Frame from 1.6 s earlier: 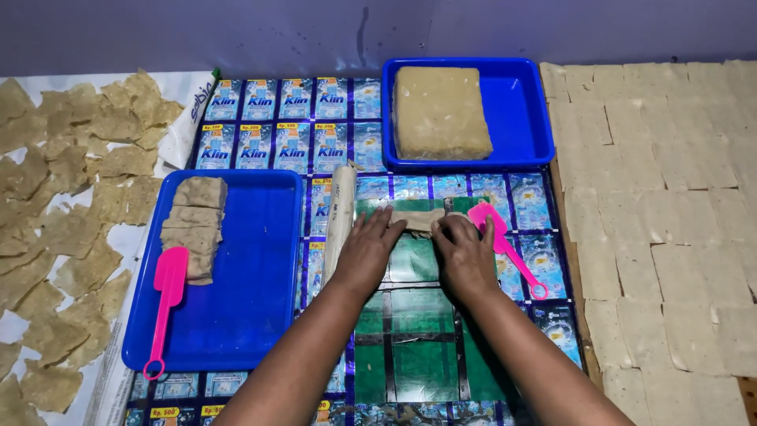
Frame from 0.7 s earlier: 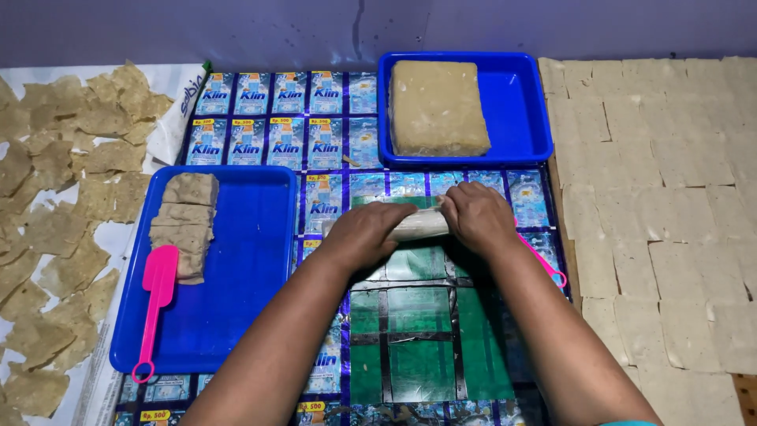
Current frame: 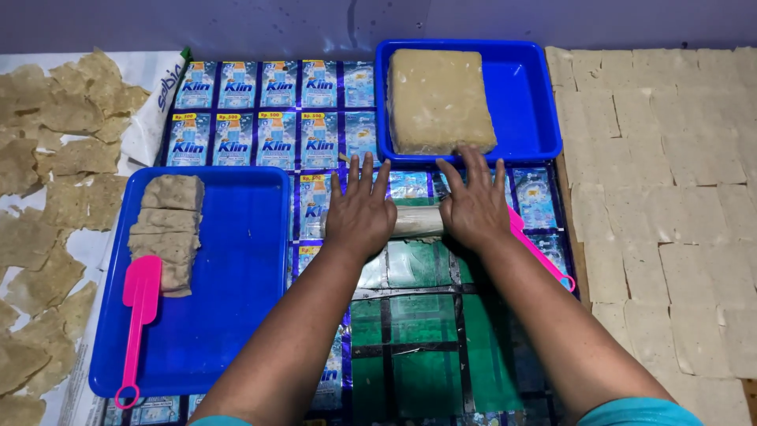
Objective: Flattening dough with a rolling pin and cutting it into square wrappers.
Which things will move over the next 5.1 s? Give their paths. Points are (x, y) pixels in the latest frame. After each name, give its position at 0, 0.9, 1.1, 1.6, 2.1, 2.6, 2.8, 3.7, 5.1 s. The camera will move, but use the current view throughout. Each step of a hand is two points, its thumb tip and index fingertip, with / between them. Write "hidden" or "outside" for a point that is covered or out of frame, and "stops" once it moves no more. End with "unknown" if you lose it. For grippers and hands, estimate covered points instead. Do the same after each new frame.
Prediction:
wooden rolling pin: (412, 221) (407, 243) (410, 254) (410, 232) (409, 209) (403, 243) (402, 257) (401, 242) (405, 280)
left hand: (386, 201)/(385, 164) (386, 232)/(372, 204) (389, 256)/(374, 222) (384, 211)/(373, 182) (373, 164)/(360, 127) (377, 230)/(370, 206) (377, 253)/(370, 226) (378, 221)/(366, 195) (385, 297)/(367, 260)
right hand: (453, 197)/(442, 160) (439, 223)/(450, 186) (439, 246)/(454, 207) (439, 209)/(445, 171) (432, 162)/(450, 117) (431, 226)/(437, 193) (430, 247)/(440, 212) (425, 220)/(436, 184) (440, 296)/(445, 262)

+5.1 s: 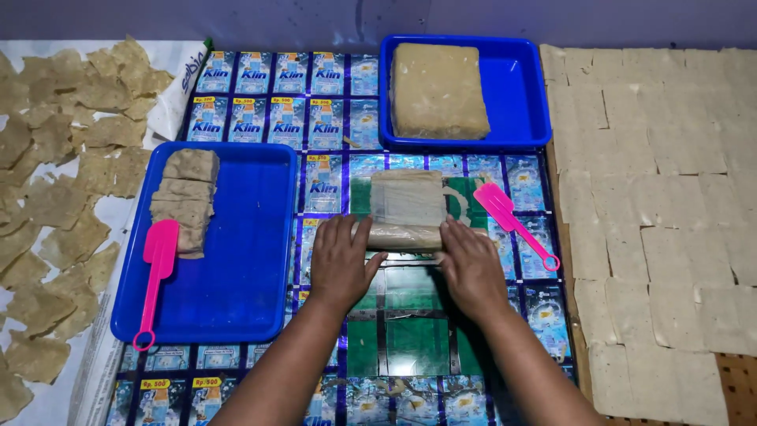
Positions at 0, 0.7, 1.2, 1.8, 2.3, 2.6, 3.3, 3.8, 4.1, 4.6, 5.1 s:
wooden rolling pin: (403, 238) (320, 201) stops
pink plastic spatula: (516, 226) (510, 212) (506, 208) (498, 218) (476, 219) (454, 219) (491, 181) (497, 222) (502, 221) (488, 222) (457, 223)
left hand: (384, 255)/(369, 219) (336, 262)/(311, 228) (346, 267)/(322, 235) stops
right hand: (435, 254)/(440, 225) (489, 210)/(492, 209) (485, 212)/(483, 209) (474, 226)/(473, 223) (450, 229)/(449, 226) (428, 230)/(428, 225) (466, 188)/(465, 186) (479, 224)/(477, 218) (485, 230)/(479, 221) (473, 231)/(465, 224) (440, 232)/(435, 227)

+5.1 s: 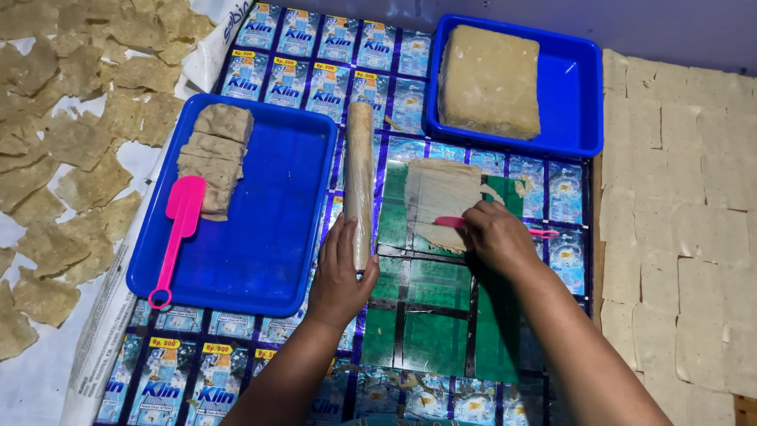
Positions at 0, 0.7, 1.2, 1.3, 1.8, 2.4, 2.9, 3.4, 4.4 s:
pink plastic spatula: (493, 227) (564, 229) (553, 229) (544, 214) (541, 191) (514, 185) (479, 180) (499, 245) (487, 237)
right hand: (472, 233)/(468, 228) (548, 219)/(532, 201) (531, 228)/(523, 219) (522, 212)/(516, 207) (514, 193)/(513, 195) (486, 190)/(487, 190) (449, 186)/(452, 184) (493, 232)/(504, 241) (482, 228)/(492, 233)

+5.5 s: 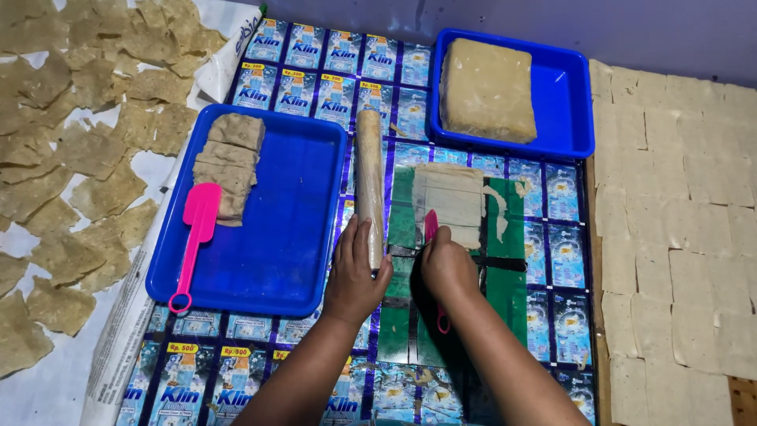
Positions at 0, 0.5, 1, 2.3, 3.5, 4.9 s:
pink plastic spatula: (434, 251) (434, 220) (511, 247) (445, 286) (494, 220) (532, 236)
square dough wrapper: hidden hidden hidden (462, 214) (472, 205) (589, 330)
small dough scrap: hidden hidden (451, 238) (412, 279) hidden (441, 255)
left hand: (388, 255)/(369, 221) (387, 255)/(370, 221) (386, 257)/(369, 221) (383, 257)/(365, 224) (466, 230)/(463, 201) (567, 305)/(563, 309)
right hand: (431, 245)/(440, 246) (427, 213)/(439, 212) (509, 251)/(512, 264) (471, 314)/(441, 290) (518, 225)/(507, 232) (634, 341)/(629, 335)

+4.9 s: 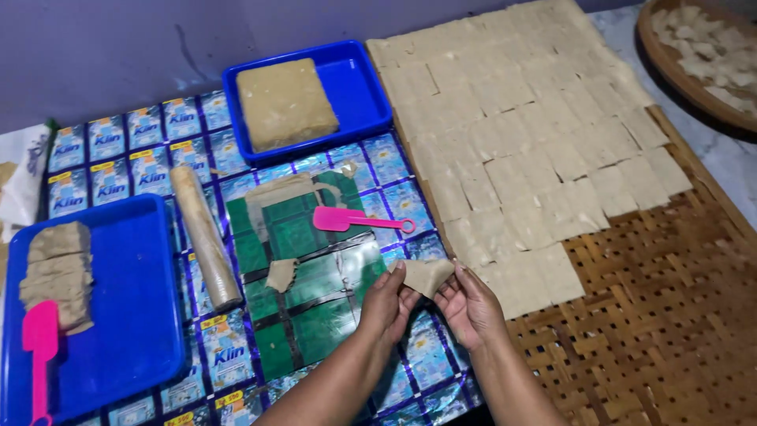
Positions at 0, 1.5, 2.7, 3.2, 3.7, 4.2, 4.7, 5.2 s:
pink plastic spatula: (361, 220) (361, 220) (361, 220) (363, 218) (357, 236) (362, 192) (328, 171) (321, 189)
square dough wrapper: (427, 276) (599, 256) (593, 264) (593, 264) (593, 264) hidden hidden hidden
small dough scrap: (280, 275) (280, 275) (280, 275) (280, 275) (286, 271) (270, 216) (275, 193) hidden
left hand: (401, 263)/(404, 268) (505, 322)/(505, 314) (398, 310)/(401, 298) (295, 313)/(274, 288) (287, 289)/(280, 287) (260, 233)/(259, 224) (247, 195)/(256, 183) (260, 208)/(268, 197)
right hand: (458, 268)/(453, 264) (622, 269)/(629, 265) (470, 267)/(468, 266) (382, 234)/(374, 218) (349, 270)/(351, 263) (369, 210)/(372, 197) (342, 179)/(333, 170) (332, 186)/(320, 183)

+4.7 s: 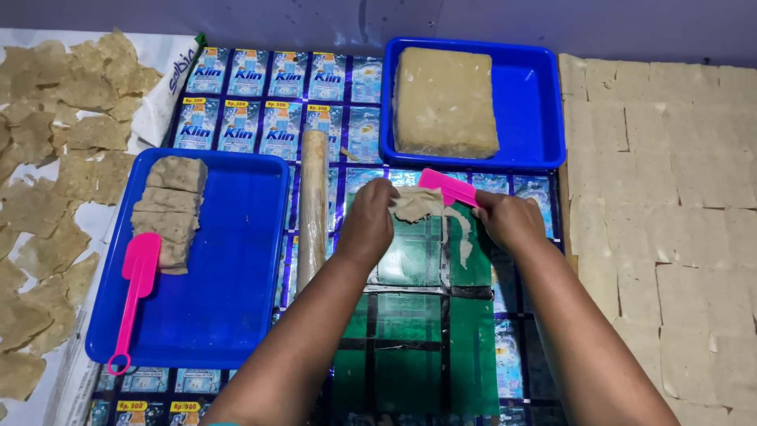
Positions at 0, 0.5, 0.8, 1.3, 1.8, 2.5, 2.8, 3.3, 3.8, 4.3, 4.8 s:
wooden rolling pin: (312, 211) (312, 211) (312, 211) (312, 211) (312, 211) (398, 286) (411, 228) (408, 215) (408, 221) (406, 239) (406, 241)
pink plastic spatula: (467, 195) (458, 219) (499, 236) (521, 337) (519, 335) (508, 338) stops
piece of beige dough: (418, 202) (408, 213) (433, 217) (443, 220) (436, 225) (414, 232) stops
left hand: (385, 205)/(397, 194) (391, 221)/(402, 212) (423, 232)/(427, 202) (437, 248)/(434, 209) (431, 256)/(435, 215) (356, 336)/(368, 294) (395, 256)/(396, 220) (376, 183)/(366, 196) (366, 194)/(362, 187) (370, 233)/(363, 207) (373, 247)/(364, 218)
right hand: (483, 213)/(474, 197) (474, 223)/(462, 214) (515, 260)/(502, 237) (527, 356)/(534, 330) (528, 357)/(538, 331) (477, 312)/(478, 277) (455, 216)/(473, 220) (447, 190)/(458, 200) (448, 196)/(451, 190) (448, 234)/(450, 203) (439, 246)/(454, 212)

